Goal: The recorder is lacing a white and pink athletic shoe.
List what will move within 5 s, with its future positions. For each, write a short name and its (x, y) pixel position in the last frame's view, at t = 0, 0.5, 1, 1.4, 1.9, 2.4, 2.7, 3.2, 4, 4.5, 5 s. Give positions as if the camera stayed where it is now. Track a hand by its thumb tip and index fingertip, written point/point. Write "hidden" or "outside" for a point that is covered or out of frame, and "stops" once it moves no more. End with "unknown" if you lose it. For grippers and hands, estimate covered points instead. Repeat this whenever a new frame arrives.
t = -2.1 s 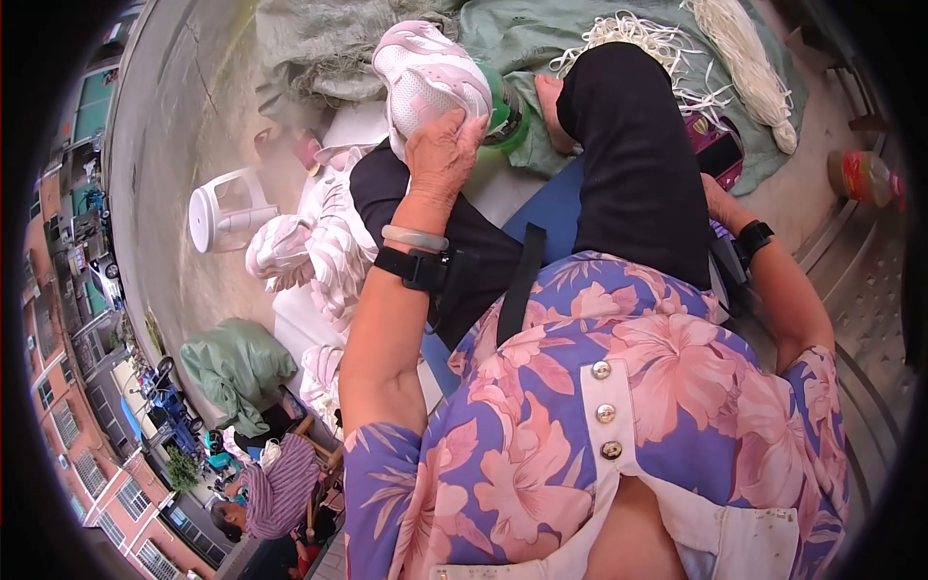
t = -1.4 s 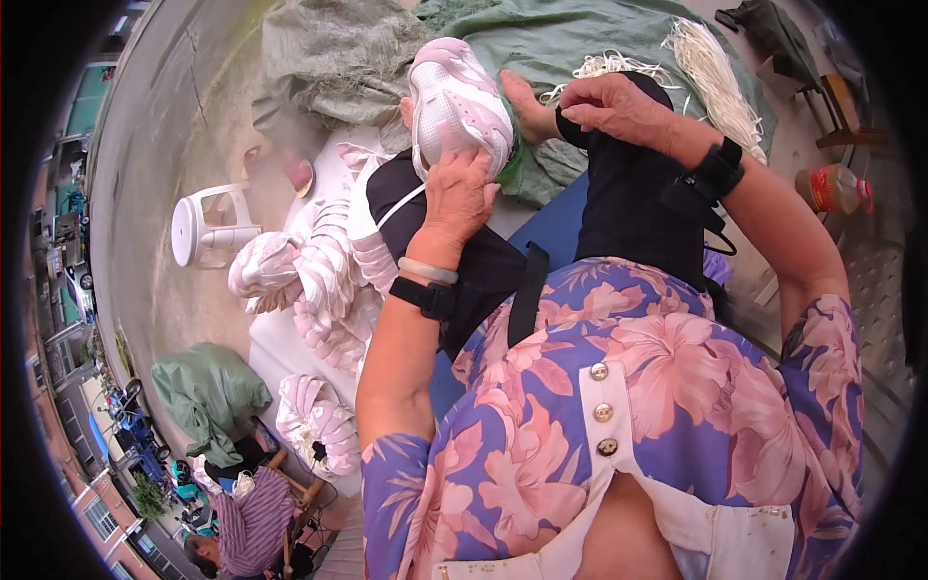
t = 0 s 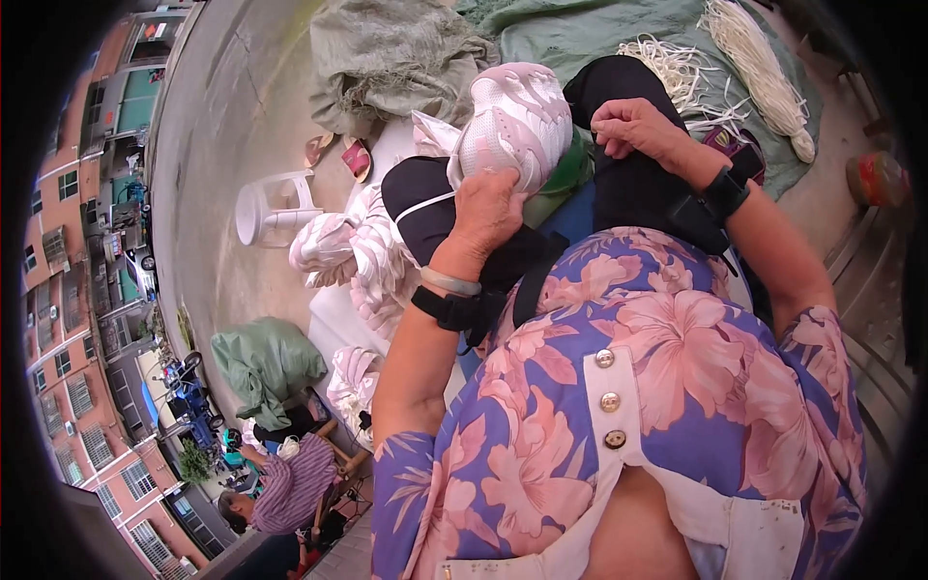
white and pink shoe upper: (513, 128) (520, 121) (519, 117) (521, 127) (530, 131) stops
white flat shoelace: hidden hidden hidden hidden hidden hidden hidden hidden (642, 119) (646, 98) (633, 119)
left hand: (517, 199)/(514, 191) (549, 186)/(543, 177) (568, 184)/(567, 175) (507, 167)/(485, 147) (554, 193)/(528, 172) (545, 194)/(513, 154) (541, 203)/(509, 161) (482, 184)/(480, 177) (479, 181)/(485, 188) (522, 147)/(519, 127) (541, 173)/(545, 185)
right hand: (595, 125)/(594, 132) (594, 137)/(594, 144) (547, 137)/(557, 105) (555, 149)/(554, 115) (559, 133)/(543, 96) (559, 157)/(564, 111) (551, 161)/(558, 112) (654, 114)/(651, 117) (643, 120)/(642, 124) (642, 104)/(646, 110) (718, 99)/(712, 94)

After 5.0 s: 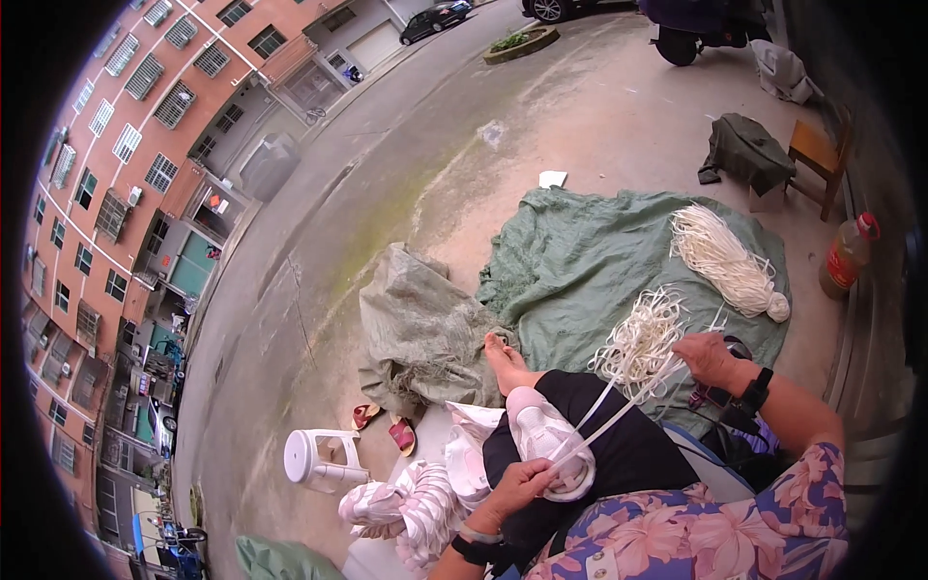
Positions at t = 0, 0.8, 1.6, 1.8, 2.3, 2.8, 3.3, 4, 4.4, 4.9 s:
white flat shoelace: (621, 412) (582, 445) (578, 437) (583, 461) (596, 430) (558, 446) (550, 441) (542, 432) stops
left hand: (556, 473)/(560, 479) (541, 477)/(545, 482) (557, 463)/(558, 444) (586, 470)/(594, 450) (553, 478)/(556, 478) (560, 450)/(560, 441) (544, 448)/(535, 448) (540, 440)/(528, 443) stops
right hand: (686, 356)/(680, 355) (622, 404)/(632, 405) (611, 420)/(607, 424) (591, 451)/(585, 455) (642, 372)/(637, 373) (558, 454)/(551, 438) (561, 440)/(559, 443) (554, 425)/(553, 424) stops

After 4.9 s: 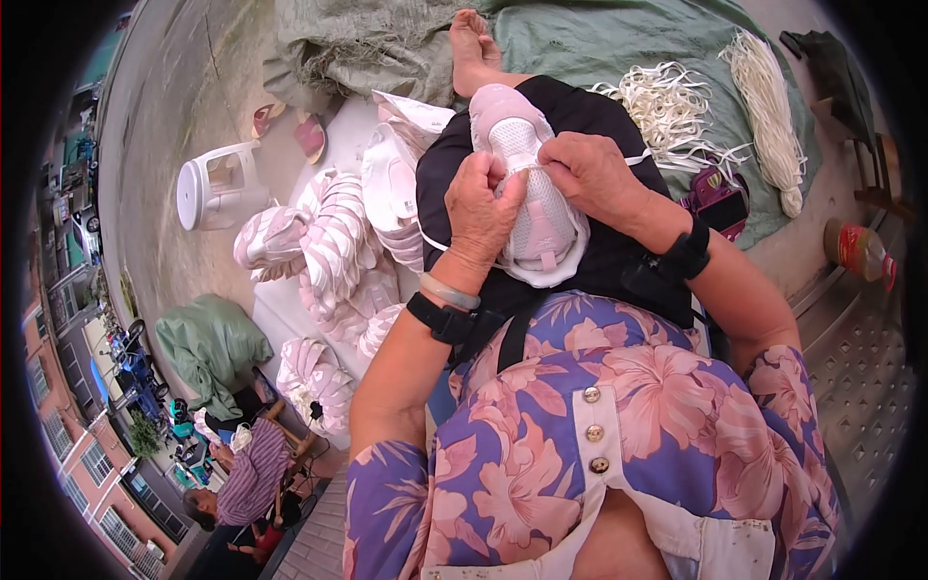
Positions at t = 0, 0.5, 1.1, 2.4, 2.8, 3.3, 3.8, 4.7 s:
white flat shoelace: (528, 167) (526, 167) (532, 165) (528, 160) (496, 169) (529, 167) (511, 168) (518, 151)
left hand: (522, 175)/(500, 175) (522, 174)/(500, 176) (515, 177)/(506, 169) (520, 169)/(514, 163) (391, 196)/(395, 201) (475, 211)/(474, 177) (288, 223)/(291, 220) (202, 324)/(202, 314)
right hand: (552, 165)/(549, 162) (545, 164)/(542, 158) (548, 159)/(556, 154) (540, 155)/(539, 157) (580, 166)/(570, 147) (597, 153)/(590, 143) (669, 151)/(665, 141) (478, 39)/(477, 15)

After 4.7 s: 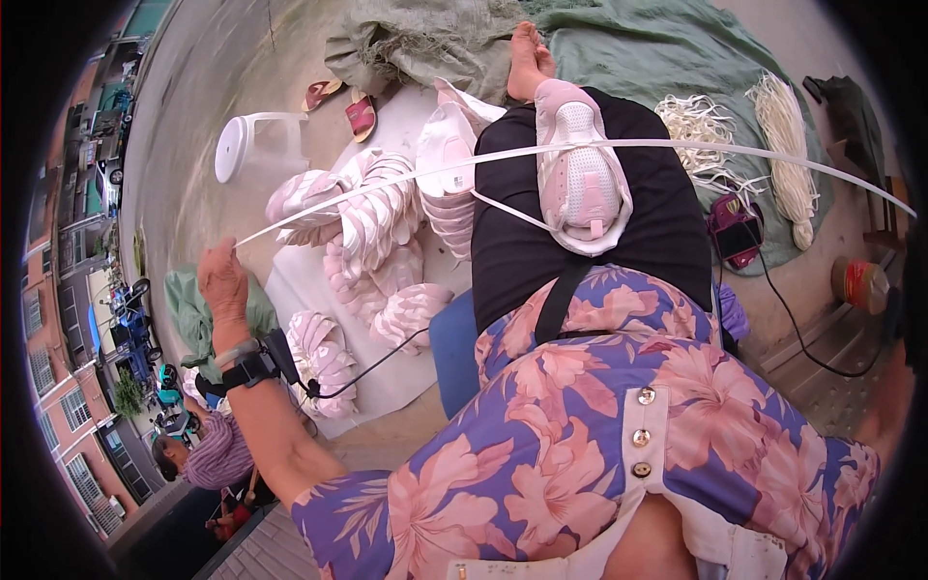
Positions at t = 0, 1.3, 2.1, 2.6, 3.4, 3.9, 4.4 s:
white flat shoelace: (566, 146) (569, 141) hidden hidden (593, 144) (592, 143) (585, 146)
left hand: (229, 252)/(232, 242) (122, 278)/(126, 275) unknown

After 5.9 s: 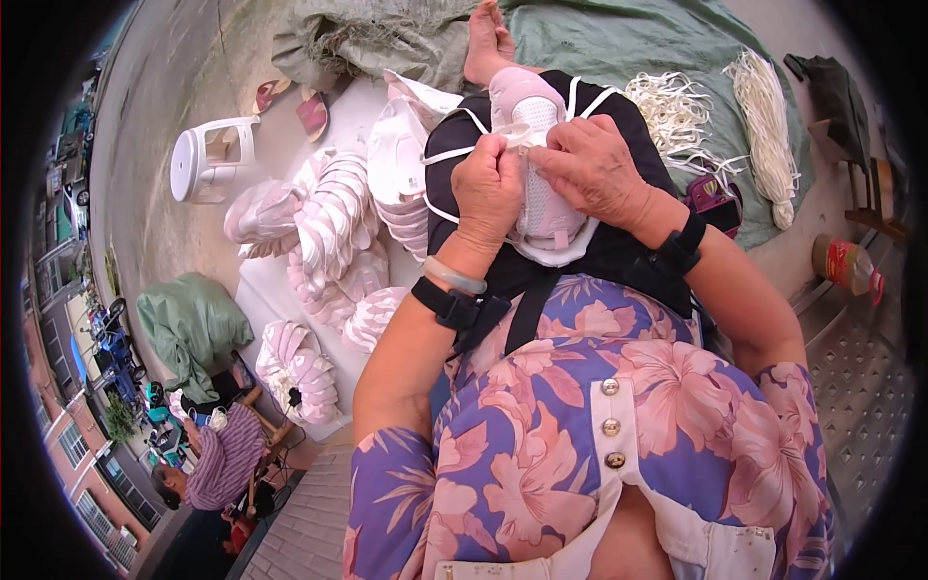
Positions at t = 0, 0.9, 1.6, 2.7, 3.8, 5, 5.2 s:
white flat shoelace: (515, 138) (507, 134) (510, 133) (507, 142) (550, 156) (572, 207) (572, 207)
left hand: (508, 144)/(505, 150) (526, 189)/(508, 155) (514, 180)/(507, 162) (506, 170)/(508, 144) (512, 147)/(514, 139) (516, 171)/(510, 150) (509, 170)/(506, 145)
right hand: (555, 172)/(540, 161) (545, 160)/(537, 147) (536, 170)/(534, 142) (530, 166)/(533, 164) (593, 191)/(588, 175) (699, 337)/(698, 335) (707, 351)/(704, 350)

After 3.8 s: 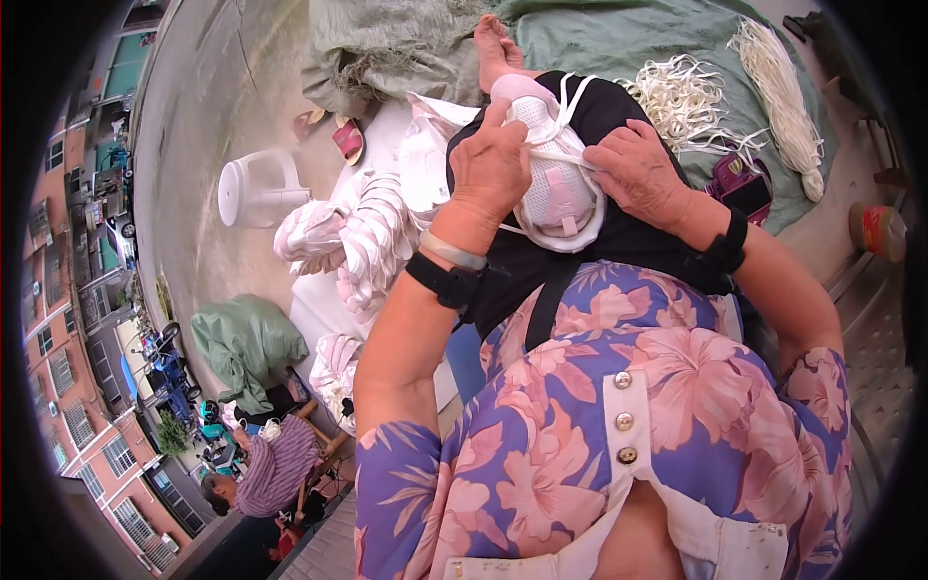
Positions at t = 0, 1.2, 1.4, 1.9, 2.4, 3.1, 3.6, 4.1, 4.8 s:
white flat shoelace: (554, 148) (579, 192) (581, 192) (565, 153) (562, 140) (557, 149) (564, 142) (575, 158) (535, 152)
left hand: (519, 145)/(519, 138) (527, 167)/(520, 149) (522, 168)/(516, 145) (544, 152)/(534, 142) (562, 166)/(543, 154) (550, 156)/(527, 126) (551, 148)/(538, 125) (564, 143)/(559, 141) (384, 327)/(380, 325)
right hand: (601, 176)/(592, 161) (724, 309)/(722, 307) (736, 324)/(732, 324) (572, 126)/(581, 139) (555, 122)/(562, 129) (564, 163)/(557, 125) (584, 147)/(563, 129) (580, 147)/(555, 133) (586, 98)/(586, 102)

